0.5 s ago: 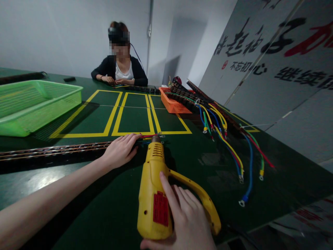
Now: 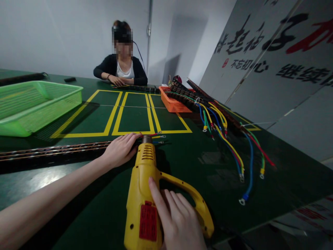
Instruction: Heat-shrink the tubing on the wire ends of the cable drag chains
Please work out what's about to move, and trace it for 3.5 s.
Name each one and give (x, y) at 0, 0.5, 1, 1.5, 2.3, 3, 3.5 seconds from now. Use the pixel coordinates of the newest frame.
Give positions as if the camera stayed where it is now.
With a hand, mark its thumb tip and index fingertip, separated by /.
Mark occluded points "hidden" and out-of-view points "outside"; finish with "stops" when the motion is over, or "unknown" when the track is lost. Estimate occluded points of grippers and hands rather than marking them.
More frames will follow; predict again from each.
yellow heat gun: (145, 198) (158, 182) (157, 183) (139, 196) (159, 190) (153, 190) (144, 190)
left hand: (137, 147)/(142, 136) (138, 146)/(142, 135) (140, 138)/(139, 138) (139, 139)/(138, 140) (138, 139)/(137, 139) (135, 134)/(136, 140) (132, 132)/(137, 140)
right hand: (152, 229)/(157, 174) (144, 231)/(166, 164) (142, 231)/(166, 165) (138, 227)/(147, 177) (147, 249)/(165, 170) (139, 244)/(162, 170) (151, 214)/(153, 175)

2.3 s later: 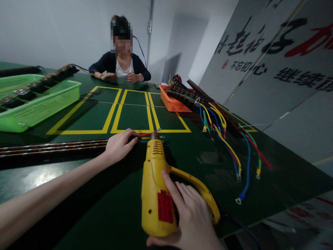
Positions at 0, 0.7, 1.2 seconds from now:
yellow heat gun: (158, 189) (152, 189) (144, 189)
left hand: (137, 137)/(136, 137) (135, 132)/(136, 138) (132, 130)/(136, 138)
right hand: (145, 247)/(165, 169) (137, 242)/(161, 169) (150, 213)/(153, 174)

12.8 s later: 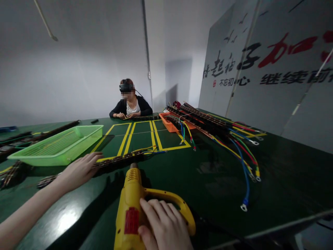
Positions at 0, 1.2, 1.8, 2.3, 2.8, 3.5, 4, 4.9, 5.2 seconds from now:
yellow heat gun: (132, 207) (163, 201) (165, 201) (142, 208) (158, 202) (176, 199) (145, 207) (169, 198) (183, 198)
black cable drag chain with colored wires: hidden (82, 168) (66, 182) stops
right hand: (143, 227)/(141, 202) (179, 203)/(175, 191) (180, 203)/(178, 197) (157, 208)/(154, 204) (176, 197)/(181, 205) (194, 200)/(197, 200) (164, 206)/(169, 209) (186, 191)/(190, 200) (201, 193)/(203, 197)

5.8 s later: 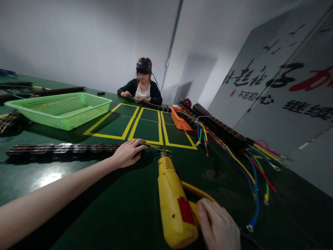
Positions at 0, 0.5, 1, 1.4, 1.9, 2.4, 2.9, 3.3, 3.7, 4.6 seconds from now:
yellow heat gun: (174, 200) (145, 198) (145, 199) (156, 194) (180, 200) (181, 201) (150, 200) (136, 201) (149, 198) (179, 204)
right hand: (201, 204)/(196, 207) (168, 205)/(166, 205) (131, 247)/(157, 177) (149, 236)/(167, 176) (181, 242)/(189, 182) (177, 245)/(188, 181) (168, 219)/(159, 181) (152, 211)/(147, 185) (150, 225)/(156, 179) (199, 234)/(188, 185)

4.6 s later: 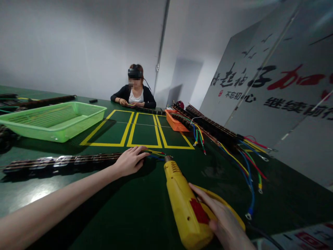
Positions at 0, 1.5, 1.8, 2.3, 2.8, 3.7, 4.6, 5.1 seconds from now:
yellow heat gun: (185, 203) (168, 206) (190, 209) (190, 209) (152, 207) (169, 203) (185, 204) (155, 205)
black cable drag chain with colored wires: (70, 162) (81, 160) stops
right hand: (207, 229)/(191, 185) (195, 198)/(197, 208) (214, 200)/(214, 208) (214, 202)/(215, 212) (175, 204)/(180, 213) (188, 200)/(188, 208) (204, 200)/(200, 208) (176, 202)/(175, 211)

